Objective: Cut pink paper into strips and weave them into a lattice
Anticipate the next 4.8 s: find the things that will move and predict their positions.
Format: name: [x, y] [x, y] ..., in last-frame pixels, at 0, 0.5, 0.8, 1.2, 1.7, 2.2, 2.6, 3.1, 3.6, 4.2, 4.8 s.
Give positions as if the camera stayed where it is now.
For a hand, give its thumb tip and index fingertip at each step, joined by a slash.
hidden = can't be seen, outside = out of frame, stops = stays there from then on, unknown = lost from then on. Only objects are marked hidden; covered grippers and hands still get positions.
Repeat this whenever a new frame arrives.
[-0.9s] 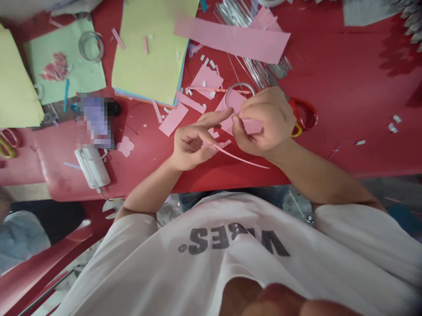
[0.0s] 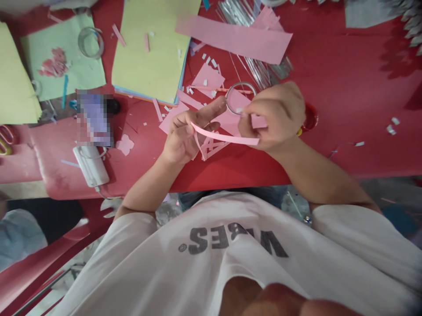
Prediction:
narrow folded pink paper strip: [219, 137] [224, 142] [230, 142] [237, 159] [220, 134] [223, 141] [226, 138] [209, 118] [216, 124] stops
left hand: [195, 120]/[196, 133] [203, 128]/[198, 135] [208, 131]/[202, 140] [218, 149]/[209, 149] [199, 127]/[199, 131] [205, 127]/[196, 134] [209, 126]/[200, 134] [212, 114]/[210, 122] [217, 125]/[218, 123] stops
right hand: [243, 115]/[243, 113] [243, 103]/[238, 94] [239, 111]/[234, 112] [235, 117]/[229, 113] [233, 113]/[223, 91] [235, 110]/[228, 112] [236, 107]/[236, 110] [242, 118]/[239, 113] [227, 124]/[223, 125] [226, 122]/[222, 123] [224, 119]/[220, 124]

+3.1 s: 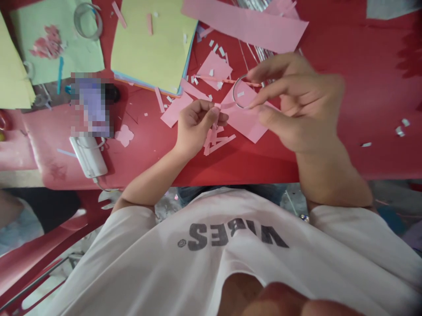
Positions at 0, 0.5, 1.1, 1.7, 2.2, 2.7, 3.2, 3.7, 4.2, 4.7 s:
narrow folded pink paper strip: [215, 110] [222, 117] [224, 115] [224, 114] [222, 114] [223, 115] [223, 115] [224, 117] [220, 112] [224, 113]
left hand: [219, 106]/[215, 114] [224, 118]/[223, 116] [225, 119]/[224, 116] [223, 120]/[223, 113] [222, 119]/[225, 117] [223, 118]/[225, 118] [224, 118]/[224, 119] [224, 118]/[223, 121] [223, 119]/[218, 110] [224, 121]/[223, 113]
right hand: [253, 110]/[251, 104] [235, 116]/[229, 118] [233, 114]/[229, 116] [231, 111]/[227, 116] [229, 114]/[225, 118] [227, 117]/[223, 119] [228, 122]/[222, 122] [228, 115]/[231, 122] [231, 112]/[231, 100] [230, 112]/[230, 115]

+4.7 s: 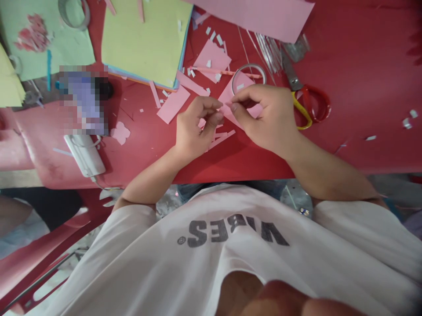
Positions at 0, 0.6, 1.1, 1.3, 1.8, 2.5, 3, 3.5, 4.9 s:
narrow folded pink paper strip: [223, 107] [225, 108] [227, 108] [227, 108] [230, 109] [230, 109] [230, 110] [227, 112] [209, 98]
left hand: [223, 116]/[222, 107] [220, 117]/[230, 102] [223, 116]/[231, 103] [223, 117]/[233, 104] [222, 120]/[233, 105] [222, 120]/[234, 106] [223, 120]/[234, 106] [226, 117]/[229, 111] [202, 95]/[204, 101]
right hand: [230, 106]/[229, 109] [229, 109]/[225, 114] [231, 110]/[226, 117] [231, 111]/[227, 118] [230, 114]/[228, 119] [229, 116]/[228, 120] [228, 118]/[229, 120] [229, 119]/[226, 119] [220, 109]/[221, 107]

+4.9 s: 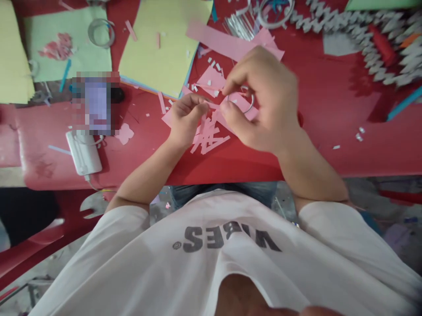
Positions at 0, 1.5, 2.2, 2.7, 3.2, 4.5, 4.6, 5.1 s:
white tape roll: [240, 98] [240, 98] [240, 98] [240, 98] [238, 98] [239, 81] [236, 85] [235, 88]
narrow folded pink paper strip: [211, 105] [220, 111] [220, 116] [214, 106] [187, 91] [196, 89] stops
left hand: [206, 101]/[206, 108] [221, 116]/[220, 117] [216, 121]/[219, 123] [217, 108]/[213, 114] [183, 87]/[184, 97] [222, 127]/[227, 95] [218, 118]/[220, 94] [220, 119]/[225, 102]
right hand: [223, 106]/[223, 106] [227, 116]/[230, 119] [224, 119]/[227, 124] [221, 106]/[226, 112] [224, 116]/[231, 110] [229, 101]/[231, 105] [226, 103]/[228, 106] [223, 106]/[227, 111]

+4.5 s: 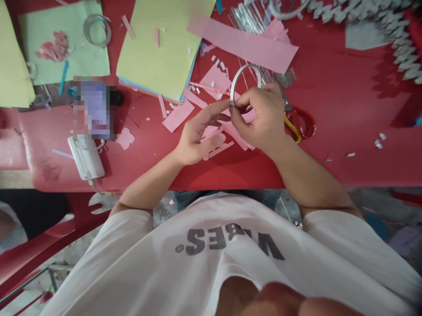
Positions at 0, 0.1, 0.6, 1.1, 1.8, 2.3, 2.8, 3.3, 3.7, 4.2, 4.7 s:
white tape roll: [246, 86] [242, 90] [241, 95] [232, 104] [248, 108] stops
left hand: [226, 140]/[232, 104] [221, 129]/[224, 103] [224, 129]/[229, 111] [220, 116]/[215, 125] [206, 111]/[217, 98] [220, 138]/[235, 110] [224, 144]/[236, 109] [221, 151]/[234, 106] [202, 136]/[226, 97] [199, 120]/[228, 99] [201, 128]/[230, 102]
right hand: [234, 108]/[236, 112] [231, 110]/[233, 113] [228, 114]/[232, 119] [222, 123]/[226, 128] [236, 106]/[239, 106] [234, 118]/[240, 120] [236, 120]/[244, 128] [236, 114]/[244, 125] [239, 118]/[251, 124] [248, 99]/[246, 98] [236, 111]/[235, 108]

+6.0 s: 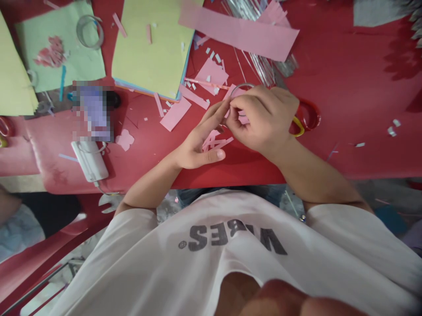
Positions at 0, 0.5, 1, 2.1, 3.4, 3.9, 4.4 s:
left hand: [216, 160]/[230, 102] [211, 149]/[229, 101] [218, 155]/[230, 101] [207, 117]/[219, 103] unknown
right hand: [233, 111]/[230, 110] [239, 102]/[240, 102] [237, 105]/[235, 109] [229, 110]/[223, 105] [233, 103]/[234, 99] [233, 105]/[231, 99] [235, 100]/[230, 99]

